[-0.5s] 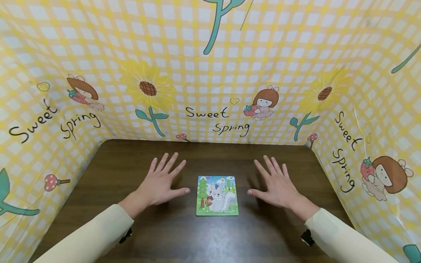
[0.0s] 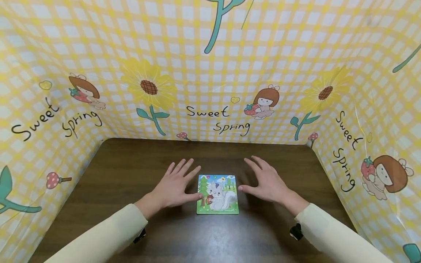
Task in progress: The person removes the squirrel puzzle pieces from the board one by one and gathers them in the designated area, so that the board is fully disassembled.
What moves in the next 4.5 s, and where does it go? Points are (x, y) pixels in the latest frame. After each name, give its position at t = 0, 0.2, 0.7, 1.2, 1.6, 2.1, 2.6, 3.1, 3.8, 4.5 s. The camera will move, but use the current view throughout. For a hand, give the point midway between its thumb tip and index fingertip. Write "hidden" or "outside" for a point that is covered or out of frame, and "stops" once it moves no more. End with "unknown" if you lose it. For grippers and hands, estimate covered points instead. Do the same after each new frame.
green and blue corner puzzle piece with sun: (230, 183) (230, 183) (230, 183) (230, 183) (230, 182) (229, 182) (226, 183) (244, 179) (283, 182) (287, 183)
left hand: (195, 179) (201, 181) (213, 193) (218, 200) (218, 201) (218, 201) (218, 201) (217, 201) (202, 201) (201, 199)
right hand: (234, 172) (231, 173) (225, 179) (221, 182) (220, 182) (220, 180) (220, 178) (239, 174) (276, 177) (280, 179)

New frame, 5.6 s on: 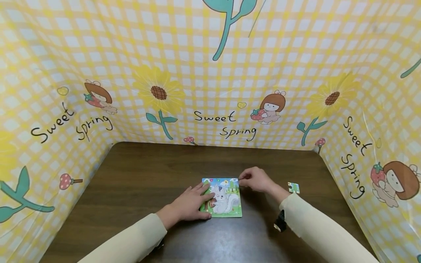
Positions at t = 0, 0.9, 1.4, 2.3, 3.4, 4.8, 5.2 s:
blue sky edge puzzle piece: (221, 184) (220, 184) (221, 184) (218, 183) (257, 179) (272, 186) (273, 186)
right hand: (232, 181) (216, 182) (216, 182) (216, 181) (252, 175) (267, 181) (268, 181)

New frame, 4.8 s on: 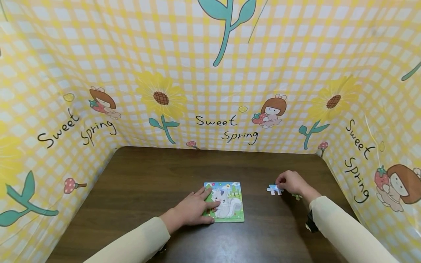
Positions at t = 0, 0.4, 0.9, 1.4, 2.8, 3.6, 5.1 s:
corner puzzle piece with green treetop: (211, 188) (211, 188) (211, 188) (211, 188) (209, 189) (209, 189) (254, 187)
right hand: (269, 185) (270, 185) (266, 182) (232, 182) (208, 186) (207, 185) (248, 181)

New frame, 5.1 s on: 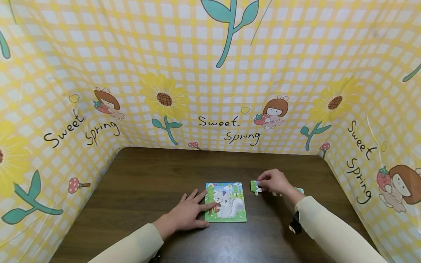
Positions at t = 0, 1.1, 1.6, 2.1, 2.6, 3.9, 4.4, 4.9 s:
left hand: (207, 212) (208, 213) (217, 217) (223, 222) stops
right hand: (250, 181) (253, 184) (242, 186) (229, 196) (228, 197) (231, 197) stops

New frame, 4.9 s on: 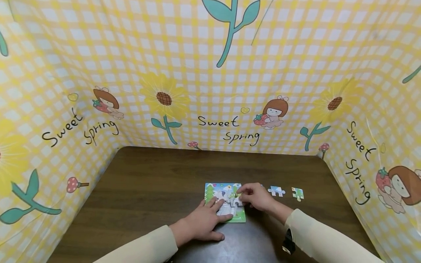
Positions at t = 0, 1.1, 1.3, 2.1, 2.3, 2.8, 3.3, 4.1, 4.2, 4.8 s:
edge puzzle piece with squirrel tail: (237, 201) (290, 208) (297, 210) (301, 213) stops
right hand: (231, 194) (284, 202) (291, 204) (296, 208) (296, 208) (289, 201) (246, 192) (219, 198) (219, 198) (217, 195)

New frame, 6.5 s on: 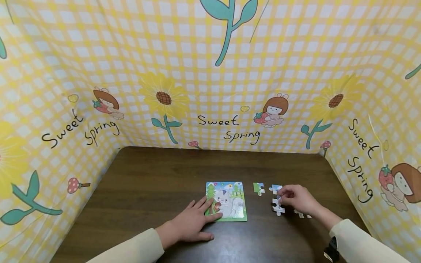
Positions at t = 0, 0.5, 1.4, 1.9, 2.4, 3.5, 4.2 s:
right hand: (269, 197) (272, 201) (270, 200) (237, 191) (212, 197) stops

